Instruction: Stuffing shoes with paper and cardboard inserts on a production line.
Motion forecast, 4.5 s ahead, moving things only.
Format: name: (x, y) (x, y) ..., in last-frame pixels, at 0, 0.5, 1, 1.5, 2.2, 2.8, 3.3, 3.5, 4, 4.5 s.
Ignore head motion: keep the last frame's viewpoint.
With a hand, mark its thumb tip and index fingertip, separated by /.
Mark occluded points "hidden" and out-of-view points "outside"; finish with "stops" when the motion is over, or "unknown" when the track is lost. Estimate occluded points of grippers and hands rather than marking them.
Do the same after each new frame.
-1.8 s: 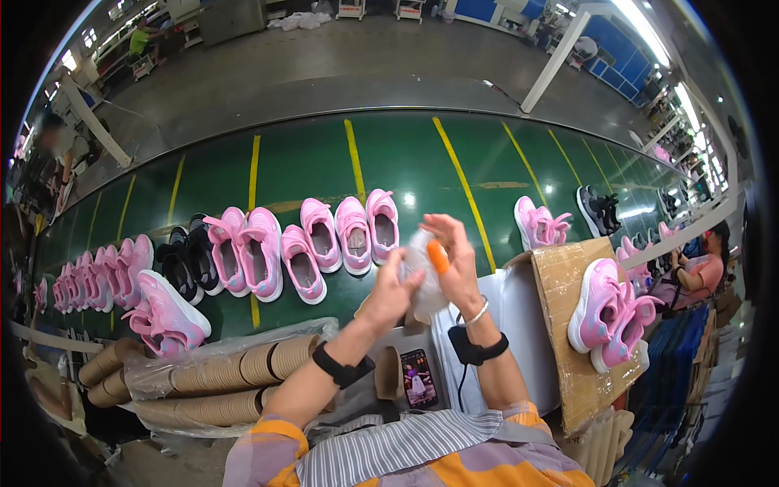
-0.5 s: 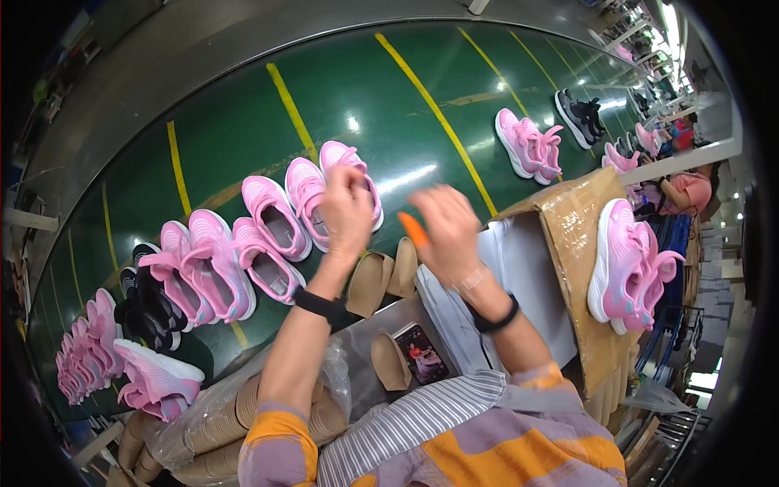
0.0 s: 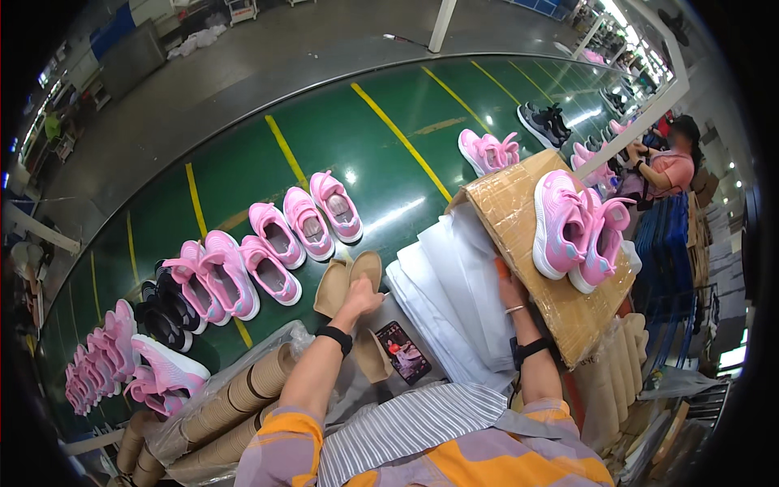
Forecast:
white stuffing paper: (477, 262) (367, 288) (334, 294) (349, 292) (294, 240) (286, 231) (287, 230) (288, 229) (288, 229) hidden
white stuffing paper: hidden hidden hidden hidden hidden hidden hidden hidden (454, 280) (337, 318)
left hand: (376, 296)/(364, 280) (376, 271)/(374, 254) (404, 333)/(412, 308) (359, 289)/(344, 257) (268, 227)/(256, 216) (275, 227)/(272, 226) (296, 247)/(293, 236) (335, 309)/(333, 295) (334, 303)/(324, 285) (350, 371)/(356, 335)
right hand: (498, 263)/(502, 248) (373, 261)/(378, 233) (335, 260)/(395, 189) (329, 263)/(332, 232) (308, 255)/(316, 225) (295, 231)/(289, 213) (315, 227)/(314, 213) (420, 270)/(421, 259) (491, 268)/(481, 255) (325, 277)/(316, 233)

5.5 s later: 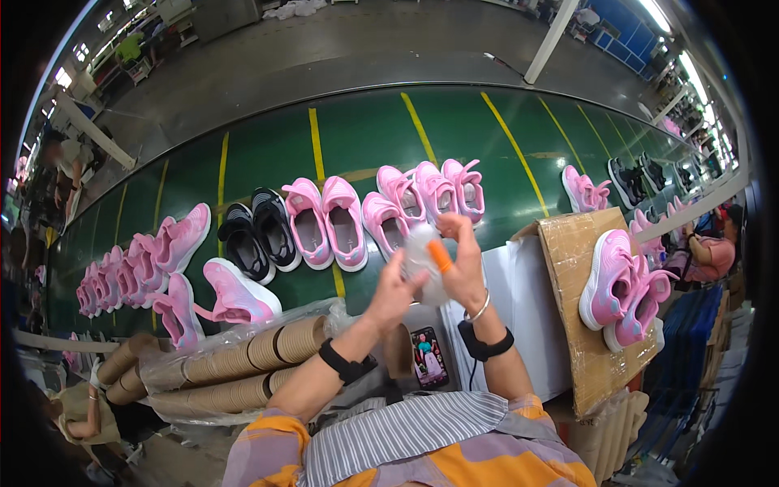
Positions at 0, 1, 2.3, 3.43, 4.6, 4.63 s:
pink sneaker: (386, 224) (383, 214) (430, 196) (430, 196) hidden hidden
pink sneaker: (607, 279) (607, 279) (607, 279) (607, 279) (396, 199) (395, 205)
pink sneaker: (638, 304) (638, 304) (638, 304) (638, 304) (433, 178) (439, 192)
white stuffing paper: hidden hidden (456, 283) (506, 351) (299, 244) (301, 246)
left hand: (434, 277)/(428, 251) (393, 223)/(394, 215) (434, 272)/(439, 266) (514, 361)/(521, 315) (287, 247)/(282, 227) (291, 249)/(286, 229)
right hand: (432, 247)/(449, 224) (394, 261)/(393, 245) (426, 298)/(432, 267) (537, 327)/(557, 319) (397, 214)/(414, 210) (402, 224)/(418, 220)

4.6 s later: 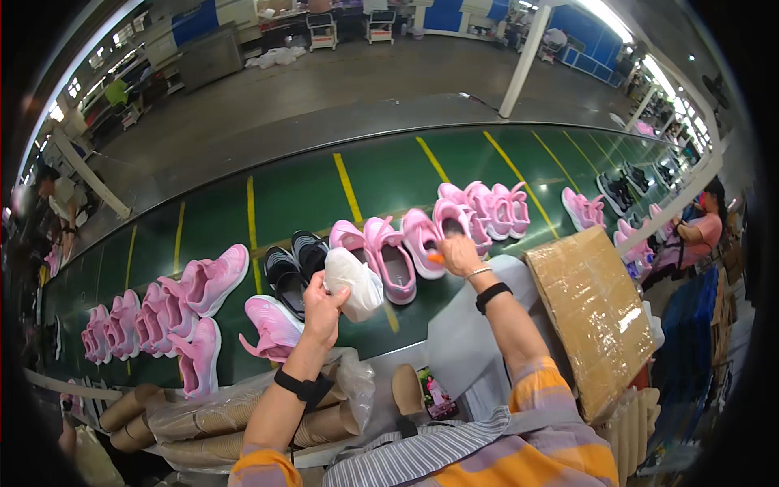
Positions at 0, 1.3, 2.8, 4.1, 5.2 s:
pink sneaker: (422, 241) (428, 266) (445, 268) stops
white stuffing paper: (354, 284) (437, 276) hidden hidden hidden
white stuffing paper: (469, 329) (469, 329) (393, 307) (201, 332) (276, 365)
brown cardboard insert: (408, 388) (408, 388) (370, 362) hidden hidden
left hand: (346, 288)/(337, 270) (432, 261)/(426, 256) (381, 381)/(371, 377) (217, 397)/(208, 375) (281, 371)/(243, 316)
right hand: (431, 258)/(443, 253) (438, 282)/(452, 265) (460, 314)/(460, 307) (199, 334)/(186, 261) (226, 306)/(237, 266)

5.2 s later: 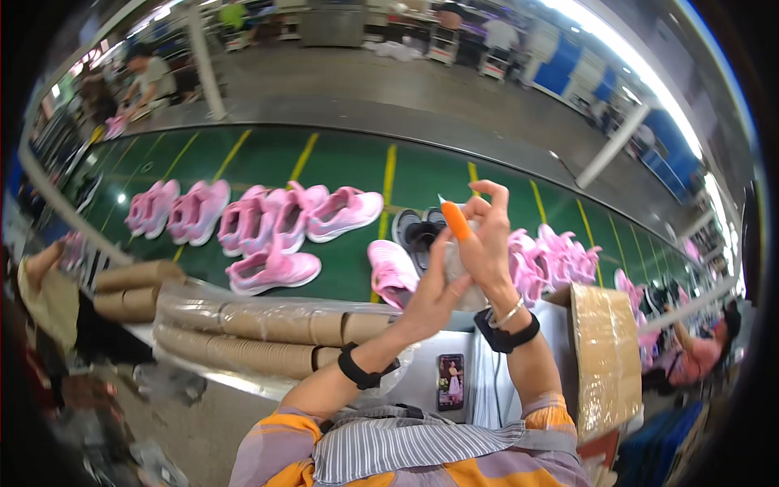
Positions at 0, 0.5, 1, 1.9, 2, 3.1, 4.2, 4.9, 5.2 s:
pink sneaker: (393, 273) (393, 273) (393, 273) (393, 273) (393, 273) (394, 270) (353, 267) (263, 219) (267, 223)
pink sneaker: (273, 270) (273, 270) (273, 270) (273, 270) (273, 270) (277, 276) (386, 253) (292, 207) (297, 211)
pink sneaker: (344, 212) (344, 212) (344, 212) (344, 212) (344, 212) (344, 212) (347, 216) (222, 222) (234, 211)
white stuffing paper: (463, 270) (507, 190) (566, 266) hidden hidden hidden hidden hidden hidden
left hand: (465, 276)/(445, 229) (505, 190)/(502, 177) (525, 261)/(526, 250) (537, 270)/(536, 267) (537, 270)/(537, 267) (255, 279)/(270, 260) (328, 243)/(326, 239) (205, 246)/(204, 246) (246, 224)/(247, 216)
right hand: (445, 215)/(468, 194) (513, 221)/(529, 189) (576, 273)/(583, 256) (540, 280)/(537, 263) (540, 279)/(537, 263) (418, 284)/(416, 262) (363, 294)/(386, 273) (292, 230)/(301, 215) (495, 267)/(508, 260)

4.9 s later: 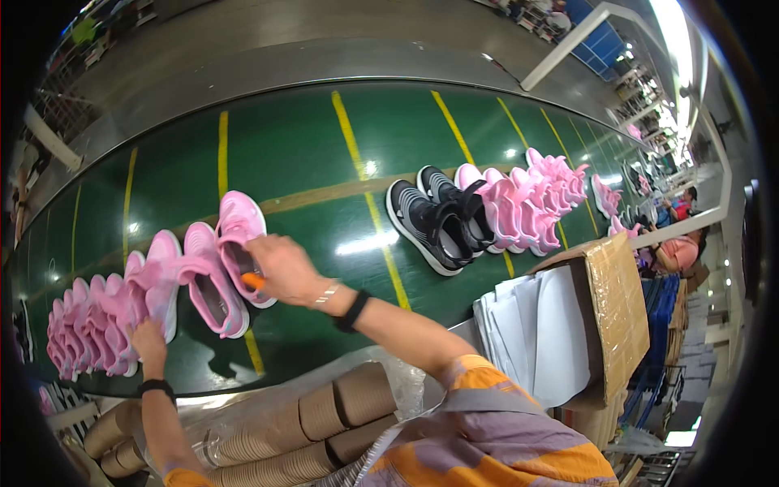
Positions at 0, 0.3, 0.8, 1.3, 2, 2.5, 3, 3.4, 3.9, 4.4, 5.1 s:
pink sneaker: (480, 205) (488, 201) (485, 214) (397, 195) (305, 232) stops
pink sneaker: (503, 209) (513, 202) (511, 210) (432, 196) (360, 240) stops
pair of black sneakers: (439, 219) (439, 219) (432, 217) (337, 256) (126, 259) (121, 239) stops
white stuffing paper: hidden hidden hidden hidden hidden hidden hidden (597, 378) (597, 378) (594, 360) (624, 429)
brown cardboard insert: hidden hidden hidden hidden hidden hidden hidden (406, 385) (482, 450) (512, 356) hidden
left hand: (159, 325)/(157, 325) (194, 294)/(189, 283) (469, 273)/(465, 251) (372, 299)/(350, 284) (155, 282)/(140, 277) (359, 383)/(346, 355) (385, 394)/(375, 365) (391, 413)/(379, 366) (484, 457)/(484, 440) (518, 365)/(515, 343) (529, 387)/(543, 357)
right hand: (260, 274)/(262, 248) (515, 218)/(528, 207) (498, 241)/(505, 225) (381, 208)/(373, 187) (298, 221)/(288, 207) (296, 256)/(286, 244) (345, 333)/(337, 323) (443, 380)/(440, 382) (553, 319)/(558, 310) (549, 319)/(549, 312) (547, 364)/(595, 318)

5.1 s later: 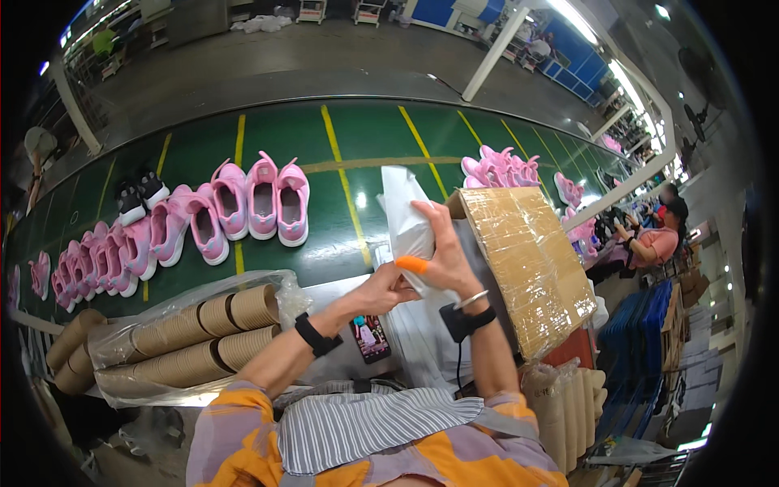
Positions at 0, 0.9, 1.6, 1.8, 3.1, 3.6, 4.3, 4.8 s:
pink sneaker: (263, 197) (263, 197) (260, 199) (272, 216) stops
white stuffing paper: (410, 229) (314, 239) (272, 196) (275, 212) stops
brown cardboard insert: hidden hidden hidden hidden (235, 351) (230, 345) (278, 372) (276, 315)
left hand: (417, 303)/(427, 277) (338, 248)/(344, 236) (259, 189)/(252, 180) (270, 211)/(266, 197) (246, 370)/(233, 329) (242, 364)/(227, 325) (279, 376)/(288, 358) (278, 326)/(282, 301)
right hand: (402, 253)/(421, 201) (357, 221)/(373, 232) (286, 227)/(307, 203) (290, 230)/(307, 212) (246, 359)/(249, 354) (243, 349)/(246, 349) (408, 273)/(415, 259) (415, 261)/(413, 256)

